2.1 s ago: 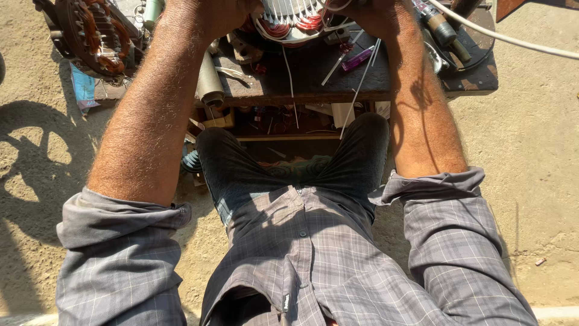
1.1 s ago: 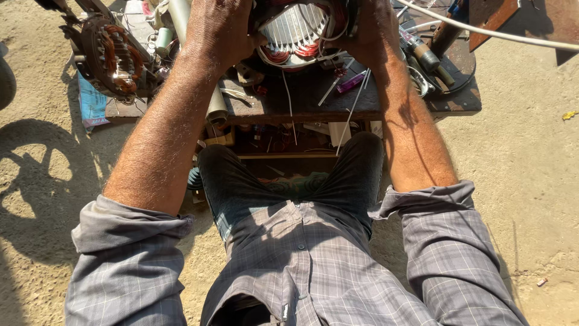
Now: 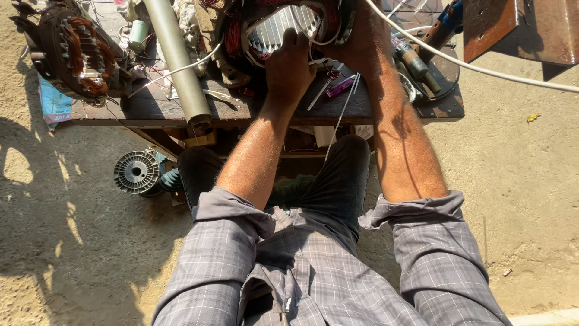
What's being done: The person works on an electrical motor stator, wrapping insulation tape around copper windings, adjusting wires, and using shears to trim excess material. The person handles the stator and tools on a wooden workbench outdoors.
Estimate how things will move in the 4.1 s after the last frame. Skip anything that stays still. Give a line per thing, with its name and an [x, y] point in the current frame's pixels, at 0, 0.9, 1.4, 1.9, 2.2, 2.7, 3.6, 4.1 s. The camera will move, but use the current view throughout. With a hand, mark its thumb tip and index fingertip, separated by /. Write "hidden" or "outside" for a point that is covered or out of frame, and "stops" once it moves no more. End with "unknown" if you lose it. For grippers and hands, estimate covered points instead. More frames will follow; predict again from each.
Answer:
motor stator with red copper windings: [285, 25] [272, 32] [270, 69] stops
left hand: [315, 62]/[303, 37] [306, 85]/[298, 63] [247, 172]/[242, 165] [269, 200]/[264, 191] [252, 203]/[249, 197] [260, 205]/[257, 200] [271, 204]/[269, 197] [270, 177]/[268, 170]
right hand: [301, 43]/outside [312, 65]/[346, 18] [345, 86]/[368, 82] [328, 91]/[337, 89] [332, 89]/[342, 83] [339, 97]/[345, 93] stops

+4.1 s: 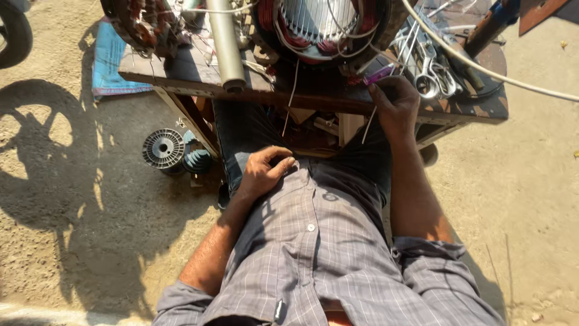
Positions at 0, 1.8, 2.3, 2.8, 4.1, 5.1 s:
left hand: [292, 161]/[290, 154] [364, 15]/[351, 20] [336, 9]/[329, 17] [345, 17]/[339, 26] [339, 50]/[332, 56] [343, 71]/[338, 55]

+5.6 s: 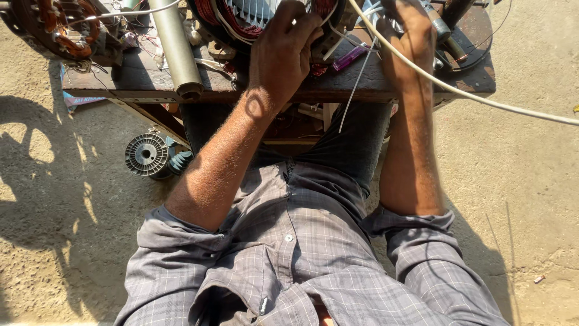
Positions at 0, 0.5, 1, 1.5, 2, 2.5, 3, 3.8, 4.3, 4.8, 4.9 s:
thin red copper lead wire: [318, 70] [318, 70] [318, 70] [318, 70] [318, 70] [318, 70] [305, 75] [316, 72] hidden hidden hidden
left hand: [320, 30]/[318, 23] [325, 28]/[300, 16] [333, 22]/[308, 5] [330, 17]/outside [266, 52]/[255, 43] [261, 88]/[255, 87] [277, 75]/[265, 61] [310, 41]/[297, 22] [306, 51]/[309, 15] [307, 54]/[316, 14] [305, 52]/[318, 11]
right hand: [381, 17]/[386, 17] outside [435, 24]/[437, 22] [457, 32]/[451, 36] [494, 44]/[479, 56] [325, 106]/[325, 101] [304, 87]/[313, 74] [318, 93]/[323, 74] [308, 67]/[324, 33] [306, 65]/[318, 32] [306, 64]/[319, 32]

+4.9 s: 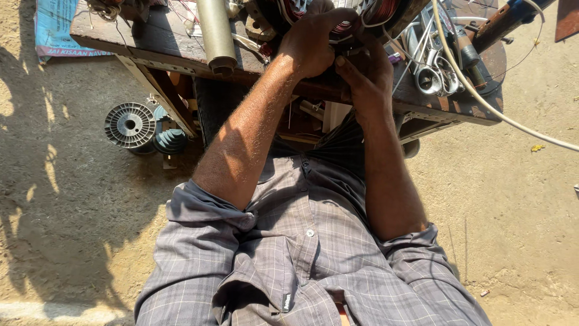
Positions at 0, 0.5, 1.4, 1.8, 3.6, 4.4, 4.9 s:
left hand: [330, 49]/[353, 12] [309, 50]/[340, 17] [333, 50]/[342, 15] [344, 22]/outside [367, 18]/[355, 19] [379, 40]/[375, 56] [366, 59]/[365, 66]
right hand: [338, 62]/[354, 32] [323, 68]/[343, 30] [339, 65]/[345, 45] [382, 56]/[422, 35] [379, 82]/[387, 88] [411, 90]/[408, 95] [456, 131]/[455, 133]

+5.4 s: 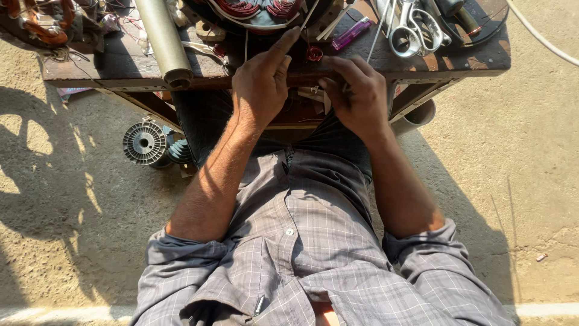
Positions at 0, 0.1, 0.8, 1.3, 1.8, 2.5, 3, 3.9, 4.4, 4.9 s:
thin red copper lead wire: [314, 54] [314, 54] hidden hidden [293, 54] [306, 127] [356, 150] [299, 97] [319, 134] [328, 131]
left hand: [291, 57]/[292, 26] [289, 59]/[293, 25] [290, 56]/[281, 39] [289, 55]/[289, 42] [282, 31]/[304, 52] [303, 34]/[313, 39] [309, 33]/[319, 33] [300, 131]/[311, 126] [305, 156]/[307, 147] [289, 41]/[297, 34]
right hand: [322, 78]/[327, 63] [308, 67]/[319, 41] [294, 87]/[290, 60] [327, 91]/[330, 67] [305, 71]/[307, 54] [318, 190]/[313, 170] [417, 247]/[407, 239] [360, 120]/[361, 108] [306, 61]/[292, 56] [305, 35]/[303, 18]

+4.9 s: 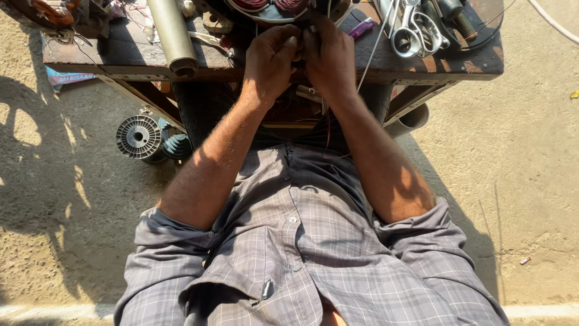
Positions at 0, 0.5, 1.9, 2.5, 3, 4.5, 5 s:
long thin white insulation sleeve: [376, 43] [376, 43] [376, 43] [387, 48] [395, 100] [394, 139] [359, 117]
thin red copper lead wire: [328, 127] [348, 134] [298, 107] [316, 117] [305, 62] [326, 117] [327, 122]
left hand: [294, 38]/[301, 32] [303, 22]/[314, 24] [303, 120]/[308, 121] [304, 89]/[304, 81] [313, 84]/[321, 85] [295, 20]/[301, 35] [294, 23]/[296, 36]
right hand: [310, 32]/[307, 16] [319, 60]/[307, 50] [454, 172]/[453, 169] [374, 74]/[368, 73] [328, 122]/[332, 117] [392, 152]/[393, 137] [424, 149]/[422, 148]

